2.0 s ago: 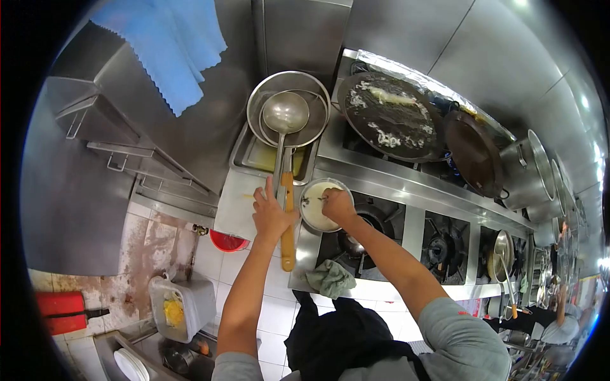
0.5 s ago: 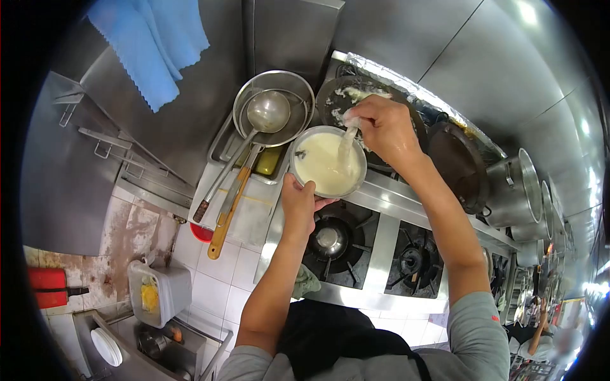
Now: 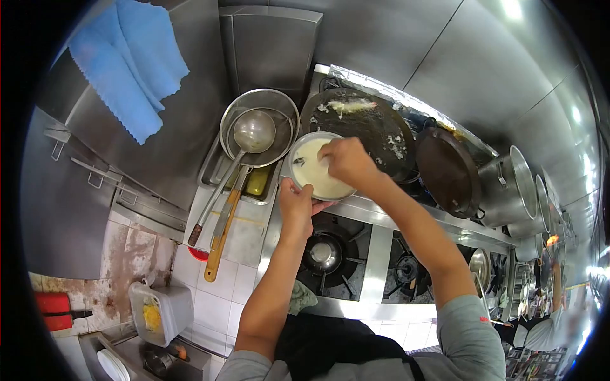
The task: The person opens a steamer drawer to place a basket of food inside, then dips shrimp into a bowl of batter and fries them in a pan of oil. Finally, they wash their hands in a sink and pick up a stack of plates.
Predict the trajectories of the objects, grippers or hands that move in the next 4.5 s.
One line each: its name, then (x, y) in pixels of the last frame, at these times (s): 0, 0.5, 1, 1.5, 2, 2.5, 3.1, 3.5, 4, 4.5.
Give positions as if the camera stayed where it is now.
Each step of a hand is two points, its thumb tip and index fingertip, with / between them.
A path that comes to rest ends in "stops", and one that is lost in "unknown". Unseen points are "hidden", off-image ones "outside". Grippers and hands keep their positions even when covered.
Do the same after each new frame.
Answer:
metal bowl of batter: (322, 166) (339, 153) (341, 143) (341, 148) (315, 173) (302, 211) (290, 235) (288, 241) (293, 240) (293, 238)
battered shrimp: (325, 160) (353, 124) (353, 131) (359, 94) (357, 120) (370, 120) stops
left hand: (313, 184)/(304, 180) (325, 165)/(315, 164) (329, 155)/(319, 155) (327, 162)/(318, 160) (302, 195)/(293, 191) (287, 234)/(283, 227) (276, 256)/(272, 248) (274, 262)/(269, 253) (280, 258)/(272, 254) (282, 256)/(276, 250)
right hand: (332, 159)/(324, 155) (378, 90)/(370, 84) (367, 104)/(362, 100) (381, 58)/(378, 53) (375, 96)/(374, 94) (373, 131)/(361, 125) (278, 229)/(274, 222) (288, 237)/(285, 229) (300, 221)/(290, 218) (296, 231)/(292, 228)

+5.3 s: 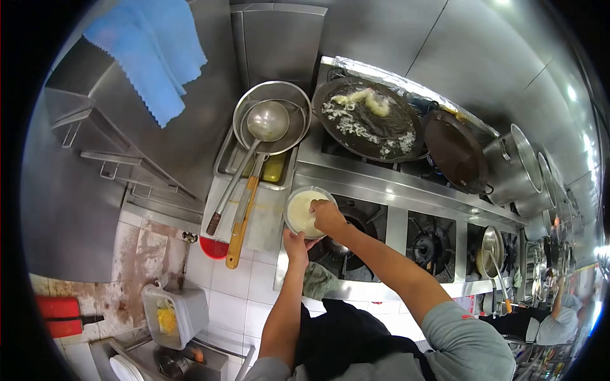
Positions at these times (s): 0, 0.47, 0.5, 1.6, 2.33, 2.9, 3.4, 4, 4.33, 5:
battered shrimp: (377, 106) (377, 106) (377, 106) (377, 106) (377, 106) (388, 102) (379, 97) (360, 92) (338, 98) (338, 98)
wooden chopsticks: hidden hidden hidden (258, 208) (367, 114) hidden hidden hidden (352, 63) hidden
left hand: (305, 230)/(299, 224) (303, 220)/(298, 220) (303, 220)/(298, 220) (261, 221)/(260, 219) (351, 115)/(352, 113) (378, 88)/(378, 87) (377, 80)/(378, 78) (362, 73)/(362, 72) (341, 64)/(342, 62) (267, 239)/(260, 224)

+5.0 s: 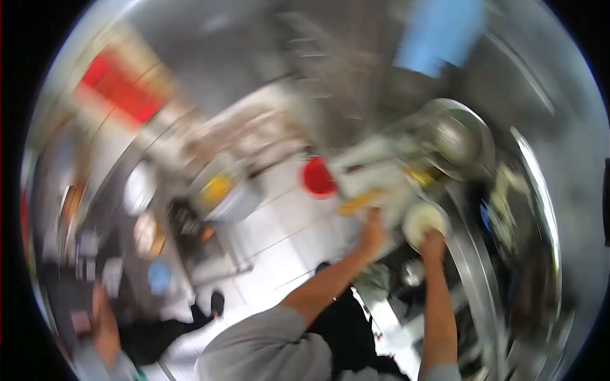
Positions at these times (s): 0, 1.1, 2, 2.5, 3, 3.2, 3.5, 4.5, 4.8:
metal bowl of batter: (425, 225) (423, 225) (468, 241) (489, 246) (453, 257) (451, 263) (451, 272) (442, 292) (448, 293)
battered shrimp: hidden hidden (530, 269) (567, 231) (525, 219) (530, 253) stops
battered shrimp: hidden hidden hidden hidden hidden hidden hidden (433, 286) (457, 301)
left hand: (377, 219)/(384, 204) (410, 238)/(406, 233) (453, 252)/(451, 246) (476, 257)/(474, 248) (437, 272)/(435, 265) (435, 277)/(435, 264) (433, 285)/(432, 280) (422, 303)/(422, 298) (428, 302)/(427, 299)
right hand: (423, 239)/(424, 234) (426, 232)/(425, 227) (533, 236)/(531, 228) (565, 204)/(563, 196) (541, 206)/(539, 202) (546, 216)/(545, 212) (473, 276)/(473, 268) (437, 292)/(441, 281) (473, 297)/(472, 286)

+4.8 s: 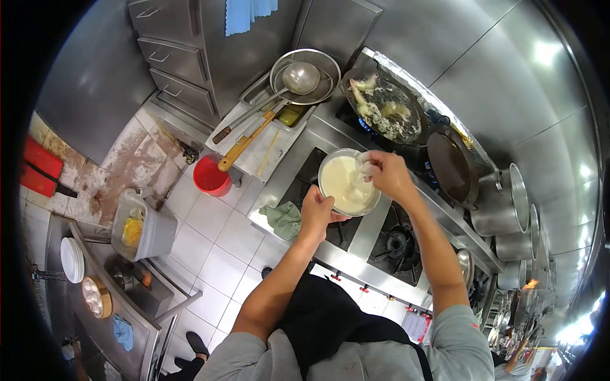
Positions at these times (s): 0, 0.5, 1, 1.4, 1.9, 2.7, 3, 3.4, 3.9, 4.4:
metal bowl of batter: (349, 182) (356, 173) (359, 160) (369, 147) (371, 144) (318, 166) (306, 157) stops
battered shrimp: (357, 178) (373, 152) (352, 164) (371, 145) (372, 148) (323, 170) (310, 164) hidden hidden hidden
wooden chopsticks: (269, 152) (269, 152) (269, 152) (269, 152) (269, 152) (269, 152) (269, 152) (269, 152) (273, 148) (284, 147)
left hand: (333, 196)/(330, 194) (340, 185)/(335, 183) (345, 173)/(340, 171) (356, 161)/(351, 157) (358, 157)/(353, 154) (309, 181)/(303, 179) (299, 173)/(294, 170) (294, 174)/(289, 176) (268, 168)/(264, 160) (282, 161)/(280, 159)
right hand: (369, 167)/(362, 159) (398, 139)/(390, 129) (359, 168)/(354, 165) (377, 144)/(375, 142) (378, 144)/(376, 142) (328, 171)/(324, 168) (317, 162)/(314, 160) (314, 162)/(311, 159) (315, 165)/(311, 164) (313, 168)/(311, 166)

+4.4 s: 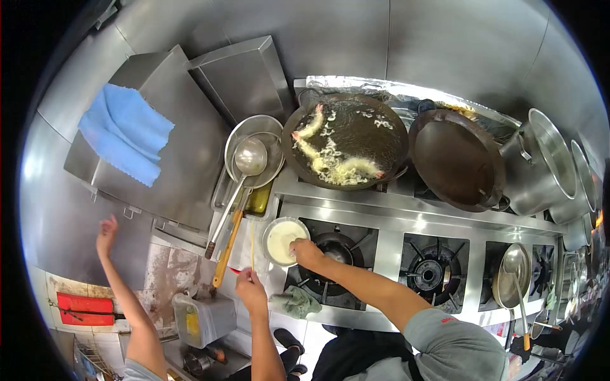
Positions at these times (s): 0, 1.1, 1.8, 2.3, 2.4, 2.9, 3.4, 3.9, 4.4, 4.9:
wooden chopsticks: (253, 250) hidden (334, 168) (341, 170) (336, 163) (252, 255) (257, 247) stops
steel steamer drawer: (131, 210) (131, 210) (131, 210) (131, 210) (131, 210) (131, 210) (131, 210) (120, 245) (120, 277) (114, 278)
left hand: (255, 265)/(253, 263) (314, 168)/(313, 167) (310, 171)/(312, 168) (321, 171)/(322, 166) (312, 171)/(314, 164) (252, 274)/(249, 268) (253, 264)/(244, 261) (129, 260)/(132, 255) (121, 289)/(124, 285) (161, 266)/(164, 248)
right hand: (294, 250)/(292, 249) (294, 246)/(290, 245) (287, 249)/(283, 248) (280, 255)/(277, 241) (280, 254)/(278, 243) (292, 251)/(290, 250) (292, 249)/(291, 248) (289, 246)/(287, 246) (285, 247)/(283, 246) (284, 242)/(288, 242)

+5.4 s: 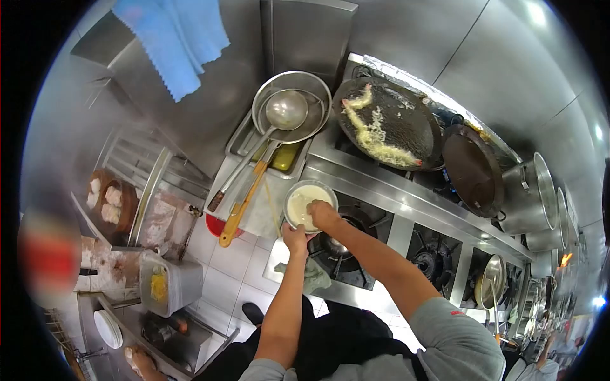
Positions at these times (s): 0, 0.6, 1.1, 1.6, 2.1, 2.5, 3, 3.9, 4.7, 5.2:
metal bowl of batter: (311, 206) (347, 175) (398, 140) (375, 151) (340, 186) (329, 205) (311, 213) (311, 215) (321, 215) (323, 215)
battered shrimp: hidden (348, 159) (408, 116) (407, 104) (403, 127) (409, 124) stops
left hand: (303, 222)/(299, 220) (332, 193)/(327, 187) (383, 151)/(376, 150) (359, 166)/(354, 162) (323, 209)/(317, 200) (313, 227)/(307, 215) (302, 233)/(297, 231) (302, 233)/(297, 233) (307, 236)/(302, 229) (307, 236)/(303, 233)
right hand: (316, 212)/(310, 210) (372, 139)/(365, 137) (437, 83)/(430, 80) (426, 80)/(420, 77) (430, 104)/(428, 100) (351, 178)/(344, 176) (311, 232)/(305, 223) (320, 217)/(314, 210) (317, 223)/(317, 211) (317, 240)/(315, 228)

